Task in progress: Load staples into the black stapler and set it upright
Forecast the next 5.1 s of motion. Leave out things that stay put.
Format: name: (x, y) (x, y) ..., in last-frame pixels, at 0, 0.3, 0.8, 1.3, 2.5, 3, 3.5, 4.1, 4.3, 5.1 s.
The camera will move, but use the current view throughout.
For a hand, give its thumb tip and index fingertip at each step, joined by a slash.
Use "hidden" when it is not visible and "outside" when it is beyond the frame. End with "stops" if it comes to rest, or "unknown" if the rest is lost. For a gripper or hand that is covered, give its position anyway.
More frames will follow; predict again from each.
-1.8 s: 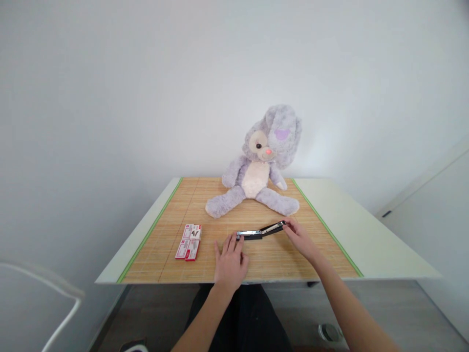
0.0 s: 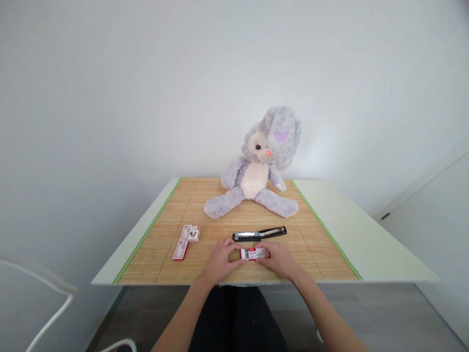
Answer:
black stapler: (256, 235) (256, 235) (256, 235) (256, 235) (256, 235) (256, 235) (256, 235) (242, 236) (242, 236) (255, 236)
red and white staple box: (254, 253) (255, 253) (251, 254) (240, 252) (253, 251) (243, 253) stops
strip of metal staples: hidden hidden hidden hidden hidden hidden (244, 247) (241, 234) (242, 234) hidden
left hand: (244, 260)/(244, 251) (241, 261)/(239, 250) (242, 262)/(238, 240) (242, 261)/(240, 249) (241, 259)/(239, 250) (241, 262)/(241, 249) (238, 250)/(240, 241) stops
right hand: (260, 260)/(257, 253) (262, 259)/(259, 251) (253, 240)/(250, 237) (245, 253)/(242, 253) (266, 257)/(263, 246) (251, 259)/(250, 254) (246, 249)/(246, 248) (243, 235)/(244, 234) (244, 236)/(245, 232) (279, 227)/(282, 223)

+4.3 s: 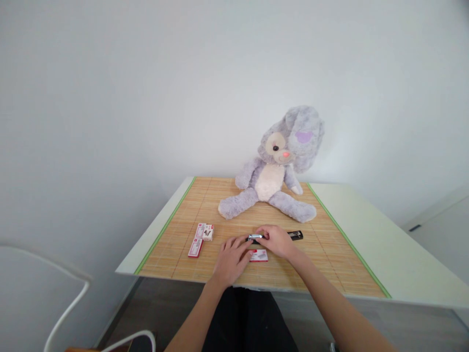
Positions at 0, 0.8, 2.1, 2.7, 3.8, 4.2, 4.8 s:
black stapler: (256, 239) (269, 239) (253, 235) (271, 235) (259, 244) stops
red and white staple box: (196, 247) (196, 247) (196, 247) (196, 247) (196, 247) (196, 247) (198, 225)
left hand: (253, 253)/(257, 241) (251, 252)/(255, 242) (257, 262)/(257, 244) (253, 262)/(256, 244) (255, 264)/(253, 244) (231, 247)/(231, 232) (205, 225)/(197, 222)
right hand: (258, 238)/(258, 235) (296, 232)/(298, 228) (252, 240)/(253, 237) (275, 242)/(281, 243) (262, 263)/(263, 248) (265, 265)/(265, 241) (265, 264)/(265, 241)

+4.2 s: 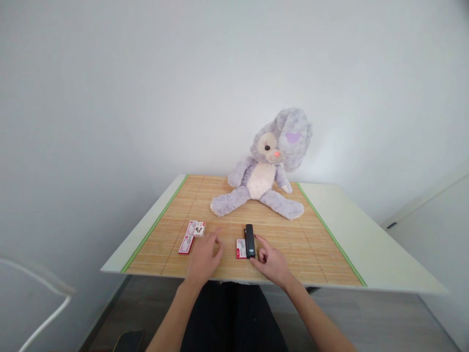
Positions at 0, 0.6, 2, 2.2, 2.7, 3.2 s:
red and white staple box: (186, 244) (190, 223) (186, 243) (187, 244) (223, 248) (237, 246)
left hand: (222, 244)/(222, 229) (197, 222)/(188, 219) (214, 239)/(212, 237) (190, 242)/(181, 239) (219, 245)/(212, 237) (241, 249)/(236, 240)

